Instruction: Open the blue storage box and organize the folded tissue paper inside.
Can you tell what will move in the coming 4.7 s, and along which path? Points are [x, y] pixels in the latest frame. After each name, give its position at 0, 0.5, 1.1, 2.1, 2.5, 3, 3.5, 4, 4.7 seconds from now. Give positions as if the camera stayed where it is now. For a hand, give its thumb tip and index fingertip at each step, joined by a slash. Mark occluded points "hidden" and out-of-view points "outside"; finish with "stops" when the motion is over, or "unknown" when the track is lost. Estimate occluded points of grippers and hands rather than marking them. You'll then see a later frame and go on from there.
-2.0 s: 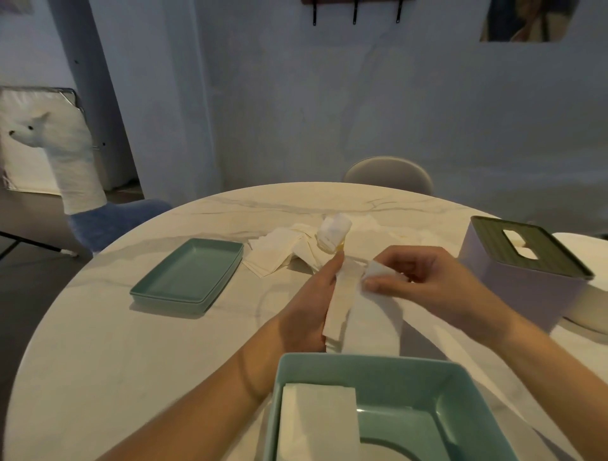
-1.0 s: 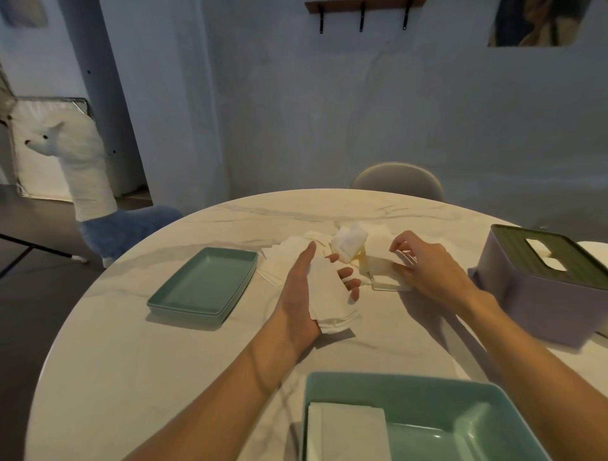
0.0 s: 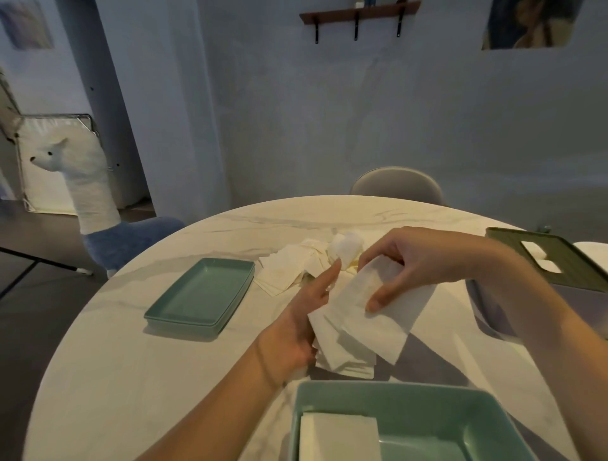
stack of folded white tissues: [342, 347] [350, 339] [323, 306] [330, 309] [360, 305] [359, 311] [358, 315] [352, 315] [305, 282]
folded white tissue: [378, 306] [357, 267] [360, 296] [334, 301] hidden hidden hidden hidden hidden
left hand: [347, 262]/[379, 287] [394, 332]/[394, 319] [324, 252]/[348, 262] [332, 249]/[362, 275] [362, 288]/[348, 277] [339, 271]/[335, 270] [337, 269]/[334, 270] [339, 277]/[344, 282] [312, 257]/[326, 265]
right hand: [361, 305]/[351, 281] [366, 237]/[361, 232] [348, 262]/[343, 257] [341, 283]/[342, 273] [375, 304]/[372, 298] [357, 326]/[375, 260] [361, 332]/[358, 277] [373, 305]/[362, 275] [340, 253]/[349, 230]

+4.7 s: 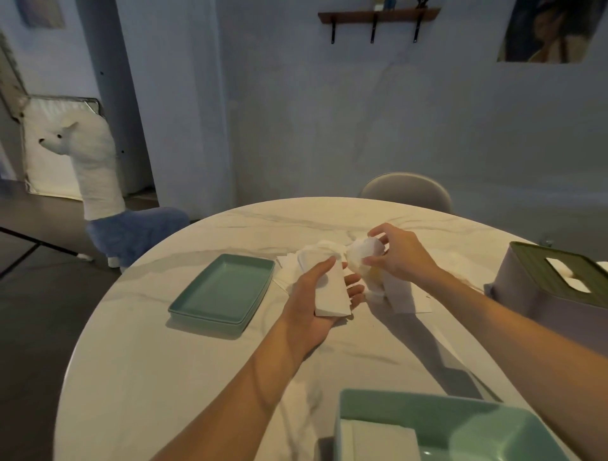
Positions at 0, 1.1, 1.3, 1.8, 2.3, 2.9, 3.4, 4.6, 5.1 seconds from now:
stack of folded white tissues: [330, 285] [332, 286] [332, 287] [331, 286] [333, 285] [359, 306] [360, 305] [355, 304] [381, 300]
folded white tissue: [407, 295] [406, 283] [404, 260] [403, 255] [387, 226] [363, 282] [367, 282] hidden hidden
left hand: [339, 261]/[351, 270] [344, 267]/[354, 272] [346, 266]/[355, 270] [344, 266]/[354, 271] [333, 256]/[354, 269] [372, 261]/[393, 279] [381, 304]/[394, 303] [371, 256]/[384, 283] [369, 303]/[359, 286]
right hand: [360, 257]/[369, 234] [400, 277]/[405, 266] [397, 242]/[402, 240] [388, 250]/[392, 226] [391, 217]/[387, 213] [353, 262]/[359, 255] [367, 245]/[365, 247] [351, 269]/[350, 246] [401, 308]/[399, 294]

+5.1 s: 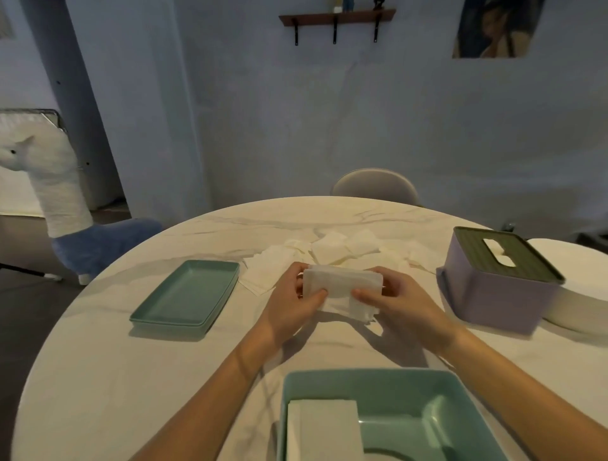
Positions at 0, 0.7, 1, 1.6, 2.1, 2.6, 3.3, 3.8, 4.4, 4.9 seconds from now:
stack of folded white tissues: [342, 291] [336, 310] [334, 313] [335, 302] [354, 280] [429, 435] outside [421, 424] stops
bunch of white tissues: [380, 261] [380, 261] [380, 261] [380, 261] [380, 261] [380, 261] [380, 261] [380, 261] [359, 260] [361, 242]
left hand: [328, 294]/[318, 280] [309, 259]/[314, 271] [309, 261]/[317, 272] [328, 302]/[323, 285] [346, 281]/[331, 265] [430, 437]/[387, 387] [417, 438]/[409, 428] [342, 270]/[342, 277] [314, 267]/[316, 272] [306, 252]/[313, 268]
right hand: [355, 296]/[353, 284] [326, 328]/[341, 259] [341, 321]/[332, 276] [355, 302]/[346, 265] [385, 276]/[369, 266] [415, 361]/[402, 348] [408, 413]/[425, 367] [358, 289]/[367, 263] [378, 254]/[368, 247] [377, 211]/[370, 220]

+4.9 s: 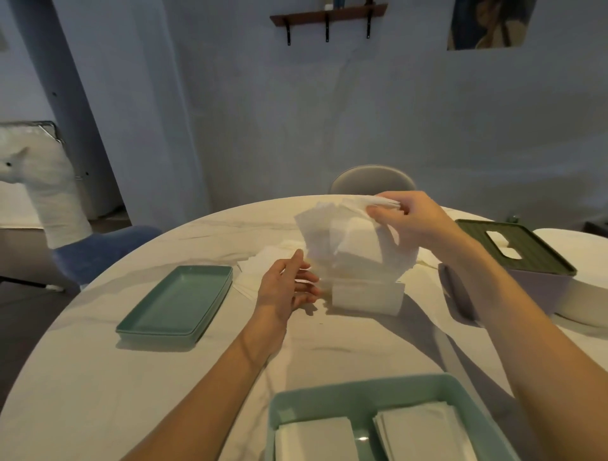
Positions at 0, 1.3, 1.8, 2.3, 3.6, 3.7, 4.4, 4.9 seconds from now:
bunch of white tissues: [356, 240] [360, 231] [340, 282] [336, 277] [334, 282] [333, 284] [330, 269] [334, 272]
left hand: [299, 252]/[307, 269] [255, 238]/[251, 238] [288, 241]/[292, 230] [296, 241]/[299, 238] [291, 252]/[304, 252] [282, 231]/[315, 247] [292, 261]/[293, 240] [304, 254]/[298, 256]
right hand: [371, 206]/[365, 216] [382, 207]/[373, 210] [327, 239]/[322, 258] [315, 251]/[315, 233] [329, 272]/[326, 255] [323, 271]/[323, 249] [333, 252]/[329, 243] [332, 250]/[333, 239]

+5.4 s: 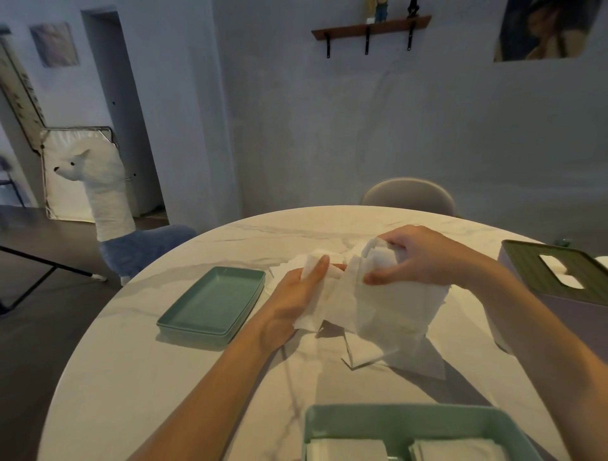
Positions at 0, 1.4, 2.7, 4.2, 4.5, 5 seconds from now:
bunch of white tissues: [371, 290] [345, 298] [341, 300] [346, 286] [352, 300] [364, 324]
left hand: [327, 256]/[344, 272] [315, 263]/[342, 267] [321, 257]/[365, 274] [333, 261]/[353, 270] [357, 267]/[380, 284] [376, 321]/[398, 321]
right hand: [360, 276]/[367, 258] [342, 280]/[356, 260] [385, 199]/[382, 196] [359, 251]/[363, 246] [355, 266]/[357, 263] [360, 222]/[364, 225]

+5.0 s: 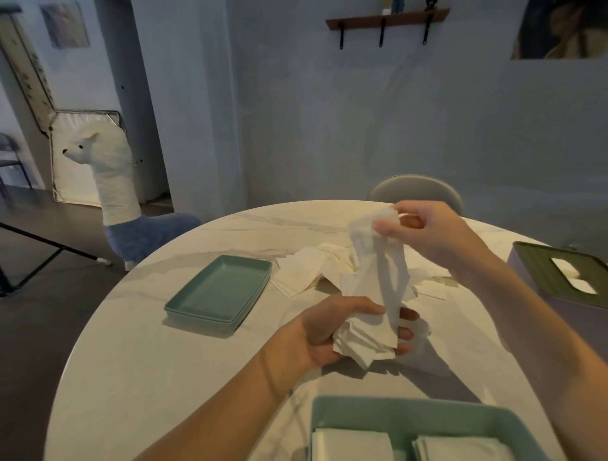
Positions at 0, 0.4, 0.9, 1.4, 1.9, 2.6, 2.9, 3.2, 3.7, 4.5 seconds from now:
bunch of white tissues: [371, 318] [353, 303] [319, 290] [352, 296] [389, 318] [378, 330] stops
left hand: [383, 316]/[406, 316] [361, 258]/[378, 270] [336, 262]/[344, 268] [370, 311]/[366, 282] [382, 313]/[375, 289] [348, 277]/[342, 275] [349, 272]/[346, 277] [349, 279]/[347, 279] [347, 282]/[342, 274] [365, 287]/[373, 300]
right hand: [372, 217]/[376, 219] [376, 213]/[365, 196] [366, 310]/[361, 283] [387, 319]/[383, 269] [401, 322]/[400, 294] [372, 340]/[376, 297] [366, 340]/[382, 270] [375, 327]/[372, 285] [375, 352]/[377, 280] [392, 331]/[385, 289]

